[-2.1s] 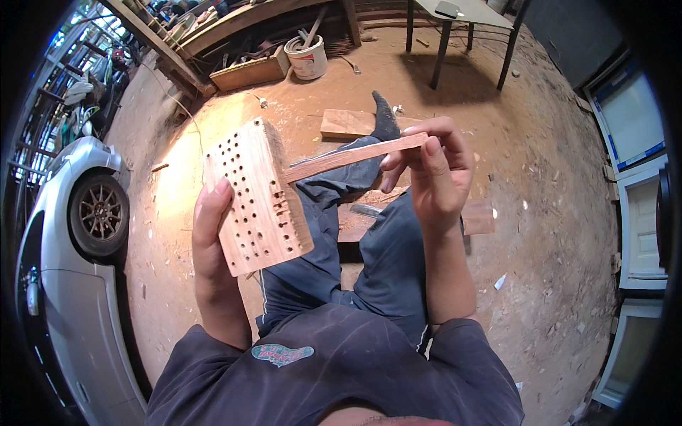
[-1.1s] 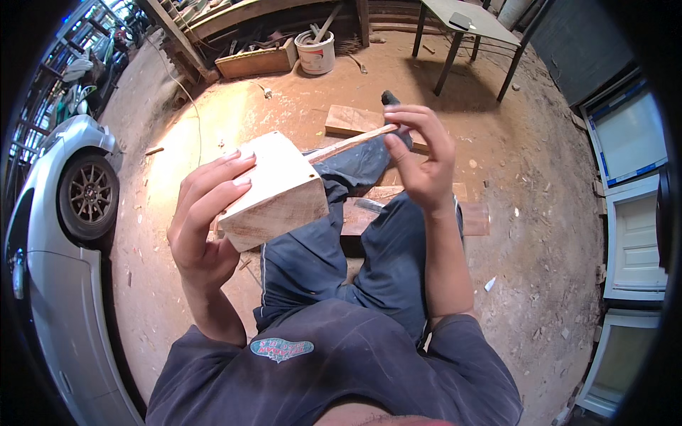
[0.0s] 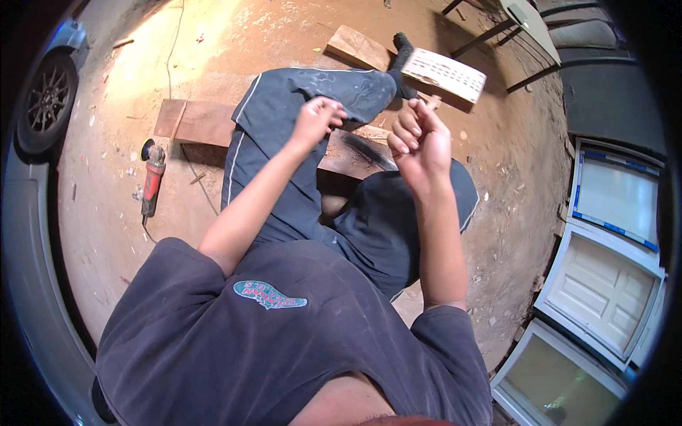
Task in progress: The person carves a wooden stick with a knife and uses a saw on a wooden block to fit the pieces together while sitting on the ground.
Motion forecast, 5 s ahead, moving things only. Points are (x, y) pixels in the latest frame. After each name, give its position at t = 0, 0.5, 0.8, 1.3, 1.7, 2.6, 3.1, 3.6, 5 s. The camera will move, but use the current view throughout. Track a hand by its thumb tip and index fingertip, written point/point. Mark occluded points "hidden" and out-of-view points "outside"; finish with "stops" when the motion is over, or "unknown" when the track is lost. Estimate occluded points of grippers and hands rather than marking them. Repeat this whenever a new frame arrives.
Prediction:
drilled wooden block with stick handle: (443, 77) (441, 70) (417, 48) (350, 94) (350, 96) (295, 63) (223, 78) (189, 136) (329, 89)
left hand: (334, 102)/(340, 105) (350, 114)/(352, 117) (350, 111)/(356, 117) (333, 92)/(352, 97) (333, 92)/(352, 97) (271, 87)/(302, 66) (198, 153)/(253, 63) (179, 213)/(237, 95) (260, 97)/(291, 79)
right hand: (419, 101)/(412, 107) (424, 97)/(412, 101) (409, 95)/(391, 101) (348, 139)/(336, 145) (351, 149)/(343, 161) (377, 132)/(380, 142) (382, 163)/(399, 167) (383, 182)/(408, 183) (367, 149)/(357, 164)

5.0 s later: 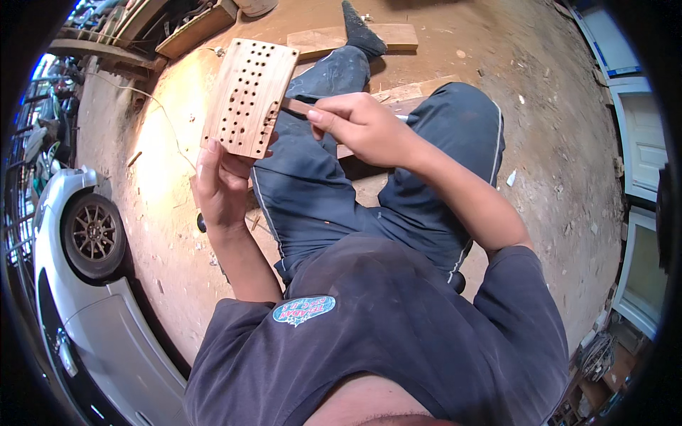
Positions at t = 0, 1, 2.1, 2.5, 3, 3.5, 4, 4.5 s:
drilled wooden block with stick handle: (250, 98) (255, 146) (283, 126) (346, 110) (343, 117) (346, 118) (347, 118) (351, 119)
long knife with wooden handle: (377, 118) (377, 118) (397, 120) (436, 120) (375, 128) (365, 127) (368, 121) (381, 122)
left hand: (206, 139)/(232, 110) (236, 126)/(250, 127) (276, 118)/(273, 113) (351, 118)/(341, 102) (347, 127)/(336, 114) (348, 128)/(337, 114) stops
right hand: (311, 117)/(322, 134) (377, 100)/(392, 97) (438, 137)/(440, 135) (424, 161)/(416, 160) (375, 158)/(385, 174) (377, 149)/(381, 170) (374, 150)/(382, 165) (383, 146)/(390, 165)

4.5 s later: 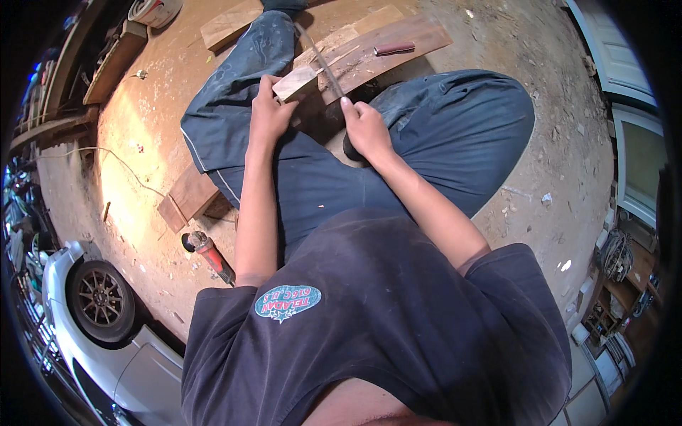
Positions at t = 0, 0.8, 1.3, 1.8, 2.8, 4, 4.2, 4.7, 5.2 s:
long knife with wooden handle: (329, 77) (360, 78) (354, 71) (346, 78) (346, 69) (336, 81) (376, 61) (320, 84) (340, 78)
left hand: (301, 95)/(283, 85) (304, 80)/(287, 79) (300, 49)/(271, 34) unknown
right hand: (340, 101)/(353, 118) (371, 93)/(364, 112) (372, 88)/(366, 111) (366, 91)/(367, 116) (364, 85)/(370, 111) (350, 100)/(361, 123) (367, 81)/(370, 109) (340, 102)/(353, 126) (347, 98)/(355, 123)

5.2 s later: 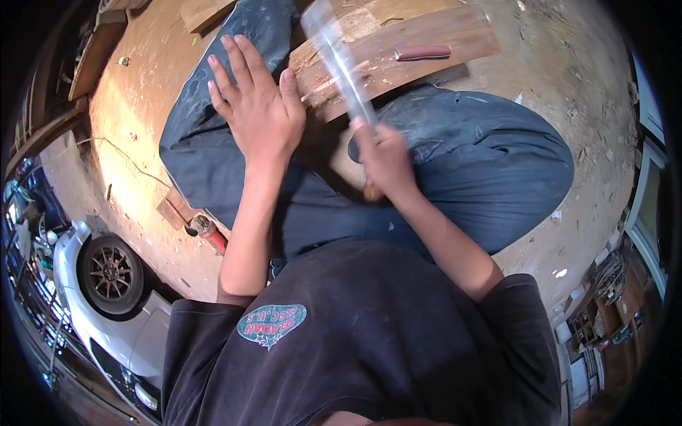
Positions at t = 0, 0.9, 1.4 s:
long knife with wooden handle: (350, 85) (342, 98) (356, 84)
right hand: (355, 121)/(363, 150) (352, 134)/(360, 160) (357, 132)/(363, 157)

